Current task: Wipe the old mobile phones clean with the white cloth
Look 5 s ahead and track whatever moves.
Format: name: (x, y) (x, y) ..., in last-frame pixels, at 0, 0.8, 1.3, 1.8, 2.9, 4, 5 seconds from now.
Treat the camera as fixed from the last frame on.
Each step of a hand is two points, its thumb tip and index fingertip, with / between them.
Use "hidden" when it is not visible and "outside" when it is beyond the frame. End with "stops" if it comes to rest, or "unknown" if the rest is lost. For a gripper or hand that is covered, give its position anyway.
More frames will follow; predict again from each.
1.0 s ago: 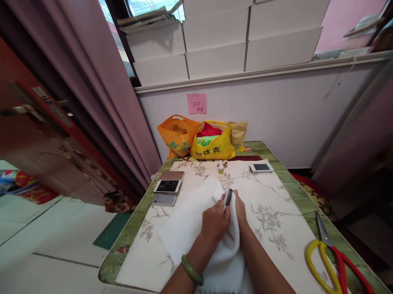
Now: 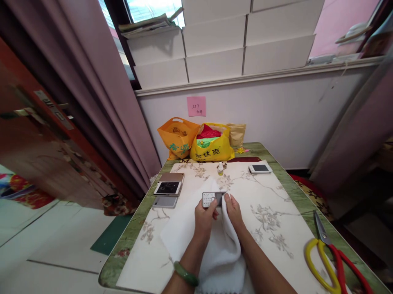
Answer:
silver keypad mobile phone: (213, 199) (218, 203) (224, 211) (216, 204) (211, 204) (207, 211) (216, 213)
white cloth: (212, 237) (208, 235) (203, 233) (208, 235) (214, 237) (209, 240) (209, 243)
left hand: (217, 200)/(214, 203) (216, 201)/(217, 199) (225, 221)/(222, 213) (219, 211)/(218, 207) (207, 205)/(207, 206) (211, 212)/(211, 212) (217, 213)/(218, 213)
right hand: (225, 195)/(222, 200) (222, 197)/(218, 200) (236, 192)/(232, 200) (225, 195)/(227, 198) (255, 200)/(250, 188) (219, 203)/(223, 204) (244, 200)/(237, 201)

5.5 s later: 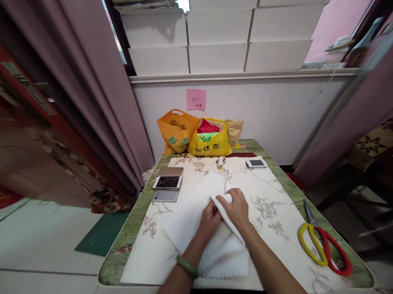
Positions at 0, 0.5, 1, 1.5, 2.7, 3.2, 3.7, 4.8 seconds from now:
silver keypad mobile phone: (215, 208) (220, 204) (224, 199) (222, 202) (215, 202) (220, 200) (214, 203) (210, 203)
left hand: (226, 208)/(226, 202) (225, 205)/(224, 203) (220, 203)/(220, 200) (222, 207)/(221, 203) (218, 204)/(216, 201) (220, 205)/(216, 201) (224, 210)/(215, 201) (203, 197)/(207, 196)
right hand: (219, 196)/(225, 195) (233, 192)/(233, 189) (241, 189)/(237, 191) (234, 191)/(231, 191) (227, 195)/(228, 189) (232, 192)/(229, 192) (227, 194)/(227, 191) (223, 202)/(223, 203)

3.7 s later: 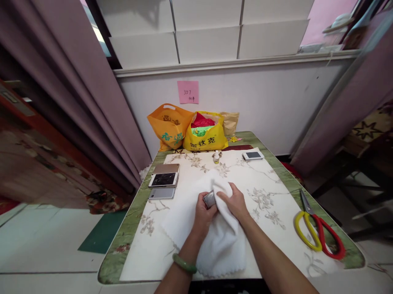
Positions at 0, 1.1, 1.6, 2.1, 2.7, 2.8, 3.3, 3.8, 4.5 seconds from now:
silver keypad mobile phone: (210, 198) (206, 198) (209, 195) (217, 197) (220, 201) (220, 201) (220, 196) (224, 202) hidden
left hand: (220, 205)/(211, 196) (198, 193)/(203, 192) (211, 199)/(206, 190) (219, 202)/(215, 193) (221, 204)/(219, 200) (220, 204)/(219, 199) (216, 200)/(218, 199) (224, 207)/(218, 198) (218, 206)/(209, 191)
right hand: (223, 189)/(223, 186) (219, 197)/(219, 198) (223, 190)/(220, 193) unknown

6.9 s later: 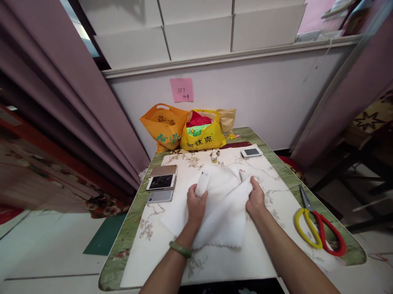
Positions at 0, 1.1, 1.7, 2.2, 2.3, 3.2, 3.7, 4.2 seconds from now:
silver keypad mobile phone: (202, 185) (219, 185) hidden hidden hidden hidden (211, 196) hidden
white cloth: (212, 209) (214, 207) (208, 200) (196, 202) (195, 202) (194, 208) (202, 213) (194, 209)
left hand: (205, 192)/(198, 186) (215, 191)/(221, 189) (208, 186)/(215, 184) (208, 191)/(216, 187) (208, 190)/(215, 184) unknown
right hand: (250, 176)/(240, 174) (255, 181)/(257, 183) (224, 175)/(221, 174) (205, 203)/(200, 184) (205, 198)/(204, 177) (198, 204)/(195, 185) (210, 183)/(210, 170) (196, 200)/(193, 184)

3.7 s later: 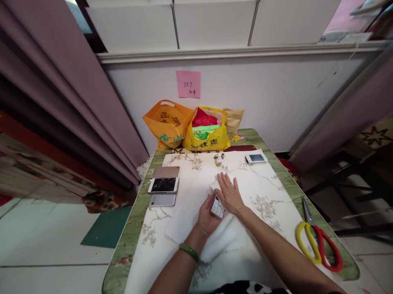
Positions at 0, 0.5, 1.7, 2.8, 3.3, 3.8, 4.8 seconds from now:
white cloth: (209, 222) (202, 219) (209, 218) (217, 230) (215, 225) (215, 230) (216, 230)
right hand: (217, 191)/(218, 177) (204, 210)/(200, 192) (245, 221)/(247, 227) (221, 203)/(222, 188) (202, 202)/(202, 186) (215, 198)/(216, 182) (240, 191)/(238, 184)

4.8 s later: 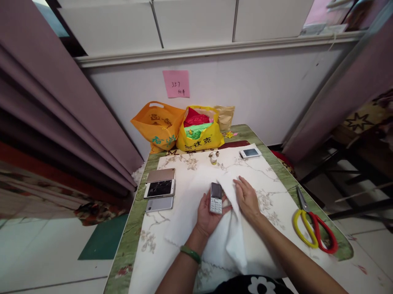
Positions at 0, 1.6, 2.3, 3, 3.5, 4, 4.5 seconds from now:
white cloth: (215, 229) (204, 220) (211, 227) (217, 230) (218, 234) (217, 232) (210, 222)
right hand: (236, 186)/(233, 181) (202, 208)/(199, 191) (228, 188)/(230, 174) (264, 287)/(261, 282) (222, 207)/(222, 196) (226, 199)/(225, 200) (196, 210)/(197, 189)

